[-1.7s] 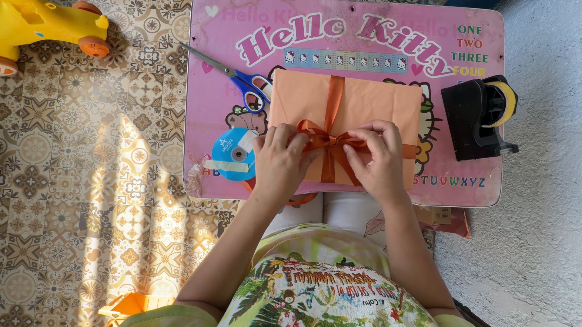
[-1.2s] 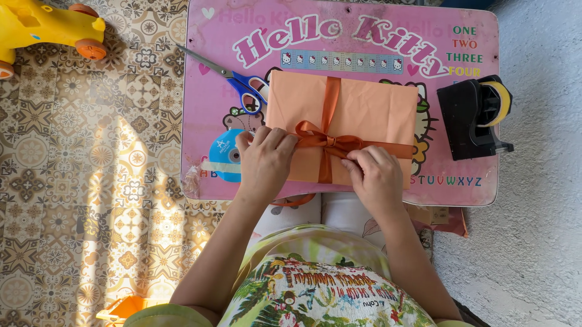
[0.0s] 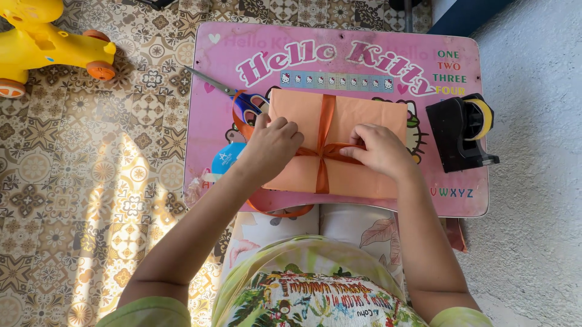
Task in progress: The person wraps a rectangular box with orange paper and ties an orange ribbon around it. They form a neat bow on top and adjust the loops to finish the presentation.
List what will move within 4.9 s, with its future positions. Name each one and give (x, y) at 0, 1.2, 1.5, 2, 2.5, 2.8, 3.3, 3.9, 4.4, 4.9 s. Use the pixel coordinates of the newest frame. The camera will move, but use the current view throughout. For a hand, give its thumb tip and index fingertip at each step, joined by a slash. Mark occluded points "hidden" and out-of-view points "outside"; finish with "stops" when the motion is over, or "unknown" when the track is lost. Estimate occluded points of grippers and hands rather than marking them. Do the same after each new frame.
orange satin ribbon: (322, 153) (324, 149) (325, 149) (324, 150) (324, 148) (326, 145) (327, 142) stops
left hand: (287, 148)/(294, 144) (296, 168)/(284, 166) (300, 162)/(307, 166) (310, 192)/(305, 192) (309, 163)/(312, 155) (317, 143)/(325, 138) (316, 145)/(316, 135) (312, 142)/(304, 135) (312, 143)/(318, 136) (314, 139)/(320, 132)
right hand: (340, 151)/(356, 142) (359, 126)/(363, 120) (358, 127)/(359, 120) (357, 128)/(358, 121) (358, 126)/(359, 121) (357, 128)/(359, 123) (351, 131)/(354, 117) (334, 139)/(349, 123) (331, 139)/(343, 125) (330, 142)/(343, 124)

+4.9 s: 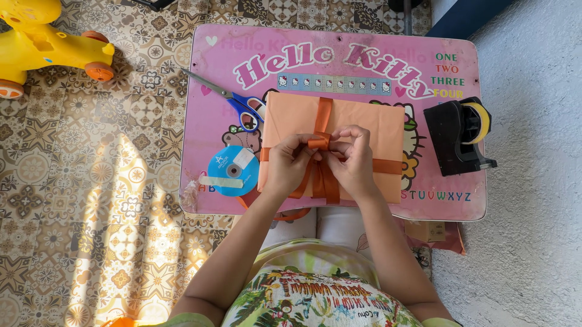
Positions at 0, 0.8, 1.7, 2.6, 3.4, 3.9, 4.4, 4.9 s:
orange satin ribbon: (321, 147) (321, 155) (320, 147) (320, 152) (320, 154) (321, 155) (321, 155) (323, 161)
left hand: (311, 146)/(316, 139) (305, 144)/(311, 140) (316, 150)/(305, 140) (315, 154)/(307, 137) (289, 159)/(300, 147) (292, 158)/(299, 140) (332, 183)/(323, 158) (315, 185)/(317, 187)
right hand: (326, 149)/(340, 131) (346, 131)/(344, 130) (328, 142)/(325, 136) (329, 160)/(323, 153) (340, 153)/(341, 150) (348, 152)/(351, 152) (345, 141)/(347, 146) (347, 140)/(346, 139)

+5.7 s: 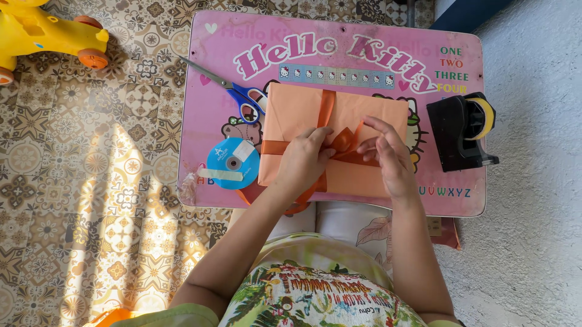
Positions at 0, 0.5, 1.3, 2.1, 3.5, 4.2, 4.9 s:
left hand: (331, 150)/(330, 129) (322, 160)/(336, 144) (331, 149)/(332, 138) (290, 146)/(287, 143) (326, 185)/(338, 164) (296, 138)/(292, 136) (287, 144)/(281, 133)
right hand: (368, 143)/(366, 119) (352, 162)/(353, 137) (336, 193)/(353, 179) (330, 171)/(333, 159) (343, 137)/(347, 136) (349, 136)/(350, 135) (361, 145)/(362, 133)

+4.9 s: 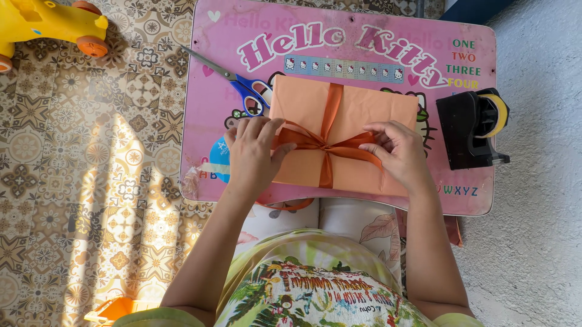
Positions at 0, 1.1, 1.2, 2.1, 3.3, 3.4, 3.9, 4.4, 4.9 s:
left hand: (290, 142)/(283, 130) (290, 132)/(284, 115) (290, 131)/(287, 119) (323, 176)/(331, 161) (318, 177)/(322, 165) (320, 181)/(324, 167) (302, 152)/(296, 145) (293, 122)/(291, 119) (322, 145)/(325, 129)
right hand: (365, 144)/(367, 132) (318, 141)/(319, 133) (325, 157)/(320, 149) (359, 158)/(359, 144) (329, 166)/(333, 150) (330, 167)/(334, 152) (309, 175)/(324, 154) (327, 175)/(317, 164) (343, 172)/(345, 144)

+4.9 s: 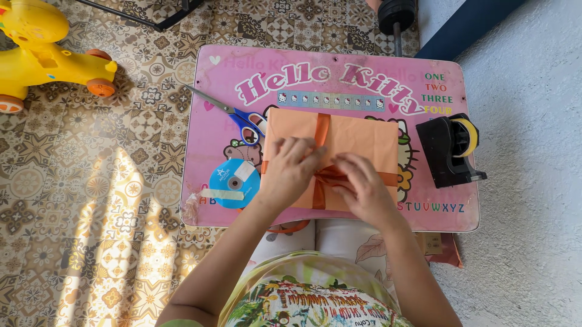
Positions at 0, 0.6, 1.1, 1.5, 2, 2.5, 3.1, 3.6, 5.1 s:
left hand: (315, 164)/(317, 149) (322, 175)/(316, 172) (322, 180)/(320, 163) (302, 201)/(305, 183) (310, 211)/(311, 188) (293, 218)/(295, 214) (312, 196)/(320, 184) (321, 176)/(317, 172) (318, 172)/(318, 163)
right hand: (335, 187)/(335, 162) (349, 153)/(349, 152) (348, 150)/(351, 135) (323, 180)/(324, 169) (323, 187)/(326, 173) (315, 176)/(310, 169) (337, 158)/(346, 148) (339, 151)/(343, 150) (342, 175)/(344, 168)

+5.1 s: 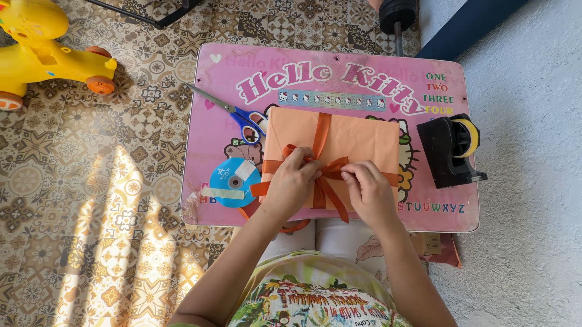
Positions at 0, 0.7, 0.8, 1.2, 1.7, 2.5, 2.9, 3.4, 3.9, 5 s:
box wrapped in orange paper: (330, 161) (330, 161) (330, 161) (330, 161) (330, 161) (330, 161) (330, 161) (325, 152) (348, 162) (359, 166)
orange satin ribbon: (321, 172) (313, 171) (313, 170) (318, 168) (316, 165) (310, 169) (310, 169) (311, 159) (333, 160) (351, 129)
left hand: (317, 173)/(318, 164) (297, 154)/(288, 146) (296, 153)/(287, 144) (312, 177)/(315, 165) (306, 171)/(307, 168) (286, 158)/(281, 152) (269, 159)/(258, 148) (268, 140)/(272, 142) (273, 140)/(273, 147) (273, 164)/(271, 134)
right hand: (342, 175)/(344, 169) (335, 153)/(340, 149) (332, 147)/(337, 143) (340, 131)/(333, 119) (324, 149)/(322, 143) (329, 153)/(340, 147) (347, 139)/(360, 127) (391, 163)/(386, 159) (423, 179)/(408, 169) (438, 177)/(450, 160)

